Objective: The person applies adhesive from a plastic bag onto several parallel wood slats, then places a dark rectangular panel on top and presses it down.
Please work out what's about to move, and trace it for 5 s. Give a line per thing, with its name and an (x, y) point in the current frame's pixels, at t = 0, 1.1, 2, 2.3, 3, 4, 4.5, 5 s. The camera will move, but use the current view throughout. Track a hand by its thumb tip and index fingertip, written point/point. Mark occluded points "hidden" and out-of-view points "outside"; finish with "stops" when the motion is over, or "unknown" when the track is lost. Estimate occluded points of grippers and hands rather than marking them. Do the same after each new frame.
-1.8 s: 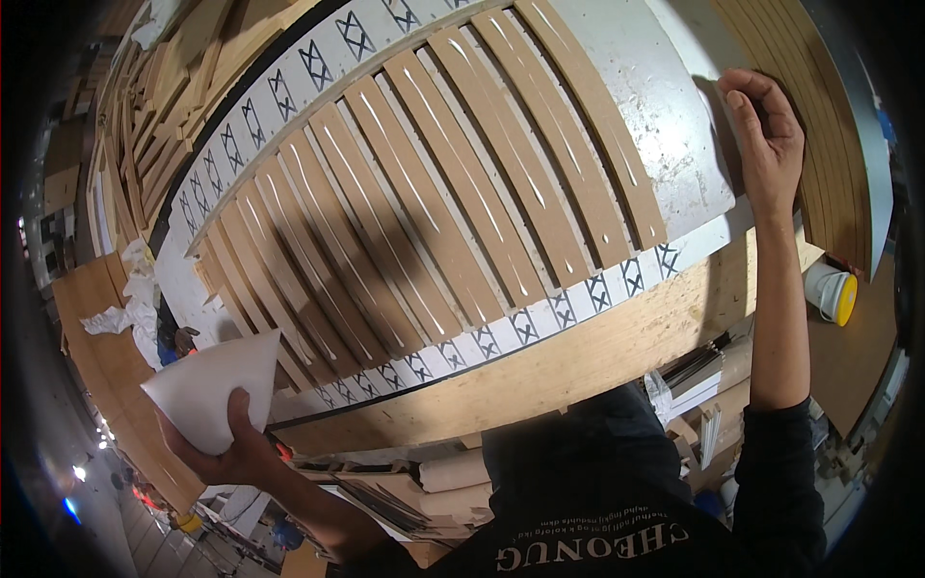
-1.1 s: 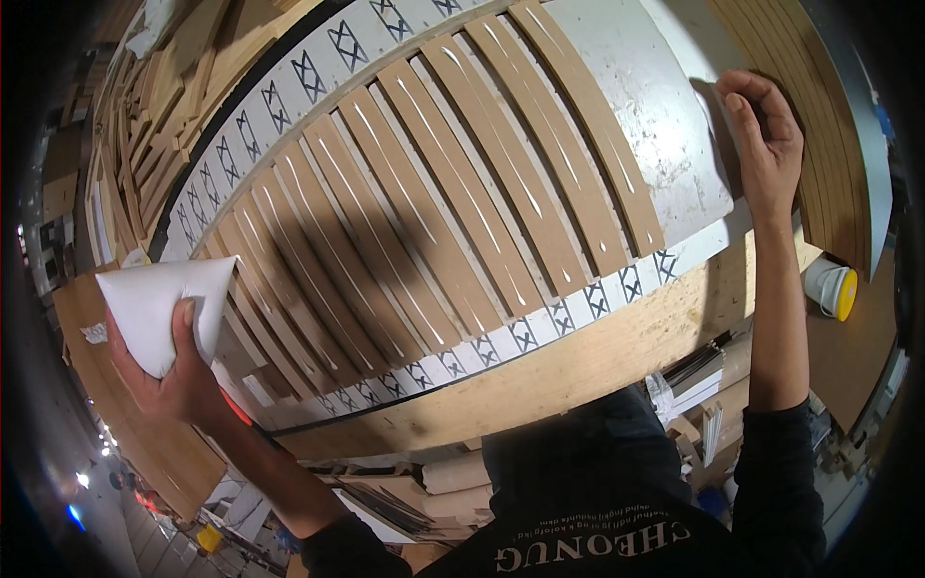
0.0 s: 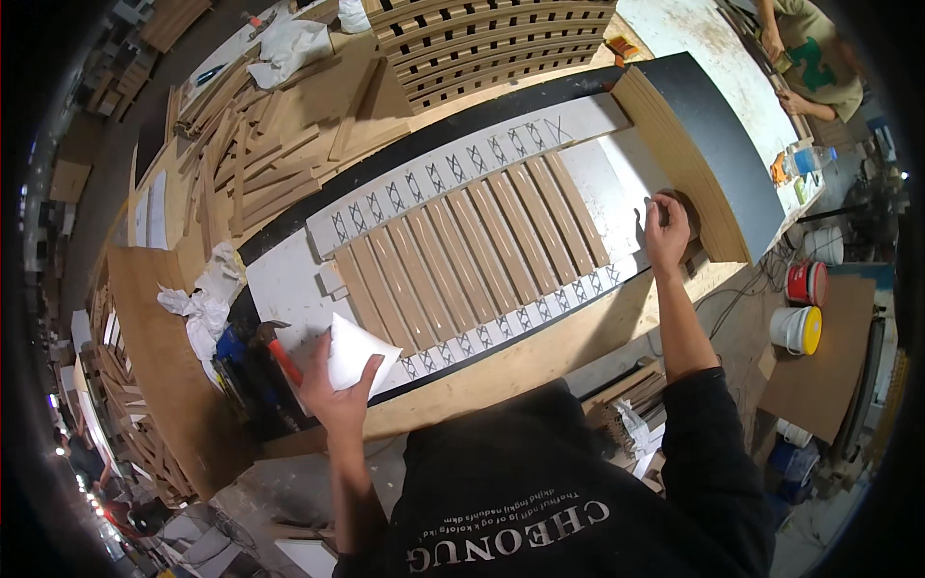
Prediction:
white plastic glue bag: (357, 354) (363, 351) (348, 321) (337, 300) (318, 242) (345, 363) (335, 336) (313, 284)
left hand: (371, 360)/(327, 333) (384, 360)/(339, 329) (363, 330)/(323, 298) (355, 308)/(313, 276) (334, 248)/(298, 220) (365, 374)/(319, 342) (354, 344)/(308, 312) (330, 290)/(291, 262)

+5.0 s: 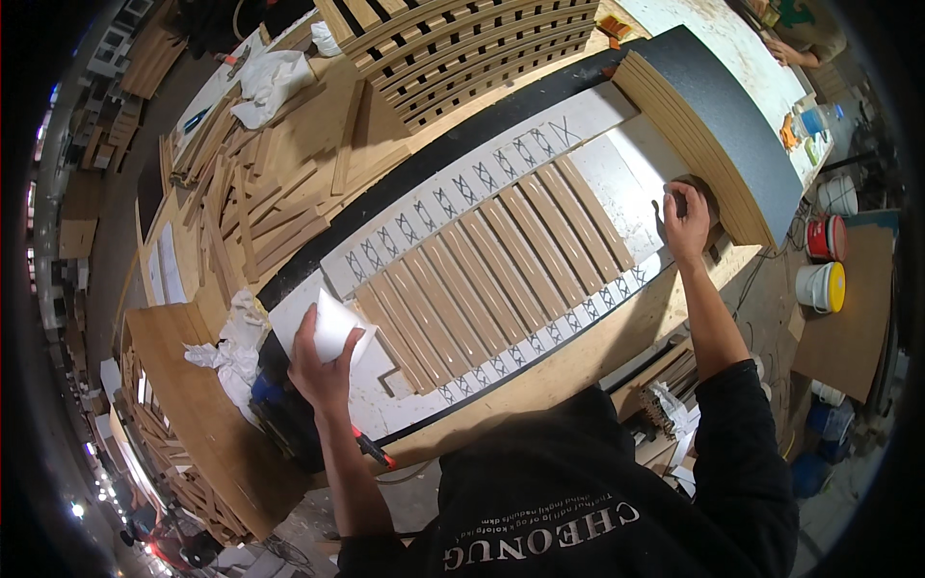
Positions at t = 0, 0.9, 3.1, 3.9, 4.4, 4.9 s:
white plastic glue bag: (338, 327) (245, 391) hidden hidden (250, 372) (250, 372)
left hand: (357, 330)/(312, 309) (214, 427)/(235, 370) (375, 360)/(336, 314) (371, 417)/(352, 386) (395, 403)/(381, 389) (379, 390)/(372, 382)
right hand: (670, 198)/(674, 187) (676, 192)/(677, 182) (604, 333)/(602, 314) (544, 386)/(544, 373) (546, 411)/(543, 398) (501, 356)/(478, 332)

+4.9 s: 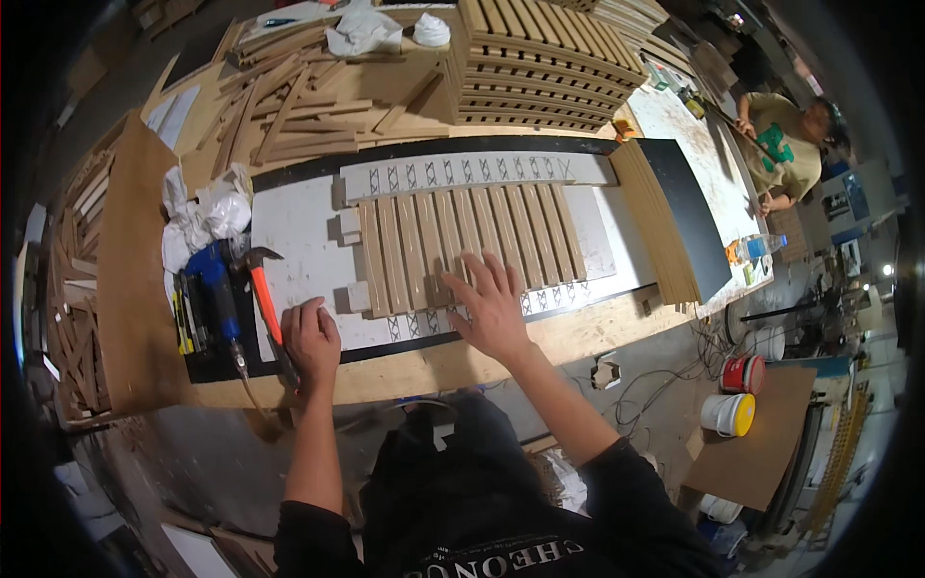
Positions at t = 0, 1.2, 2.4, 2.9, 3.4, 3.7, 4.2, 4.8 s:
right hand: (456, 314)/(449, 277) (433, 319)/(428, 293) (428, 266)/(418, 242) (437, 369)/(425, 353) (484, 308)/(483, 287) (482, 323)/(482, 304) (480, 330)/(479, 312) (553, 297)/(554, 279)

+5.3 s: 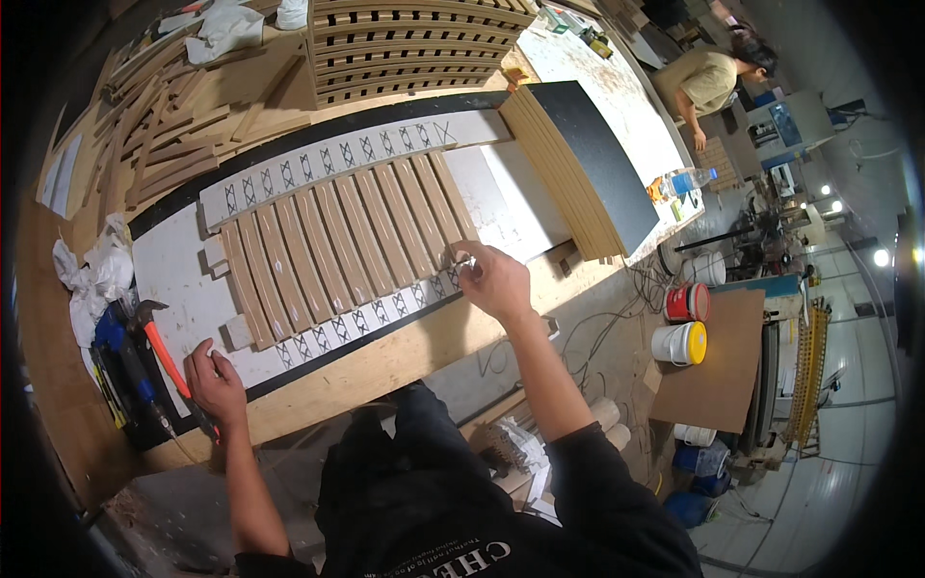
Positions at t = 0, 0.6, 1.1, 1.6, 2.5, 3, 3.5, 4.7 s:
right hand: (468, 270)/(464, 250) (490, 267)/(486, 252) (445, 285)/(438, 264) (448, 300)/(445, 285) (419, 192)/(409, 169) (441, 195)/(432, 183) (443, 193)/(433, 178) (291, 252)/(270, 226)

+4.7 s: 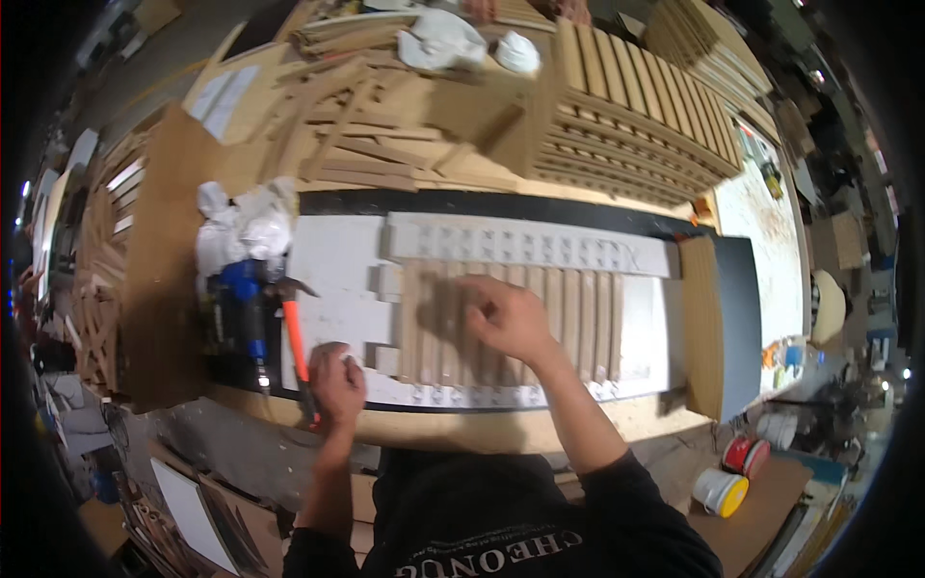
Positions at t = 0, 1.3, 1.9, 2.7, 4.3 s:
crumpled white rag: (218, 234) (243, 210) (230, 242) (246, 242) (233, 237)
left hand: (348, 361)/(344, 348) (244, 219)/(251, 218) (222, 244)/(230, 228) (243, 245)/(249, 243) (234, 226)/(226, 222)
right hand: (477, 316)/(466, 283) (291, 228)/(276, 215) (248, 244)/(232, 231) (253, 260)/(246, 263) (224, 276)/(224, 280)

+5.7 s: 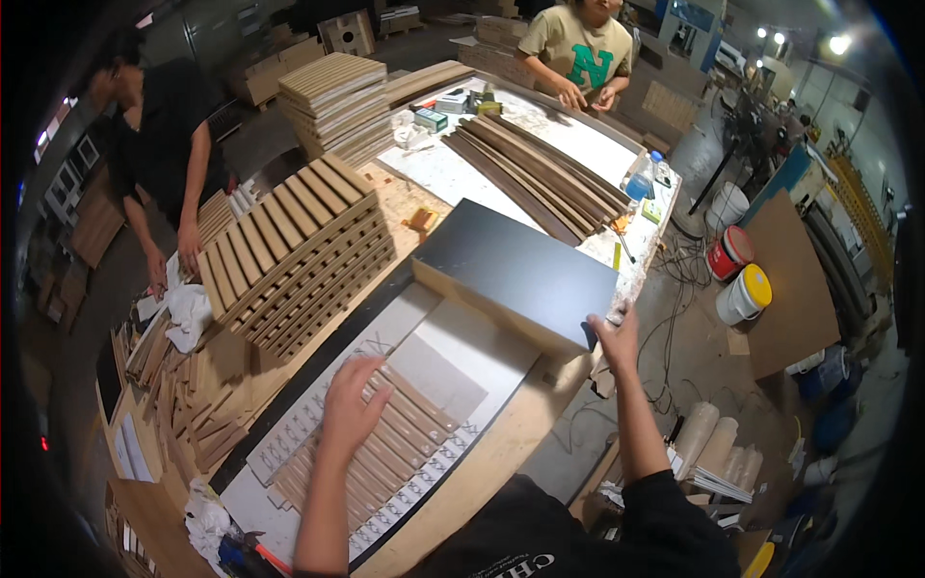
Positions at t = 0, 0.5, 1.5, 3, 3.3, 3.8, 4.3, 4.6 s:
dark rectangular panel: (517, 269) (532, 268) (321, 466) (311, 553) (287, 557) (314, 565) (313, 573) outside
left hand: (383, 390)/(373, 360) (597, 335)/(585, 295) (398, 486)/(350, 472) outside outside outside outside outside/(284, 576)
right hand: (588, 317)/(622, 298) (620, 333)/(621, 321) (478, 462)/(479, 456) outside/(275, 560) (421, 573)/(423, 567) (376, 478)/(397, 476) (382, 506)/(368, 492) (339, 523)/(326, 513)

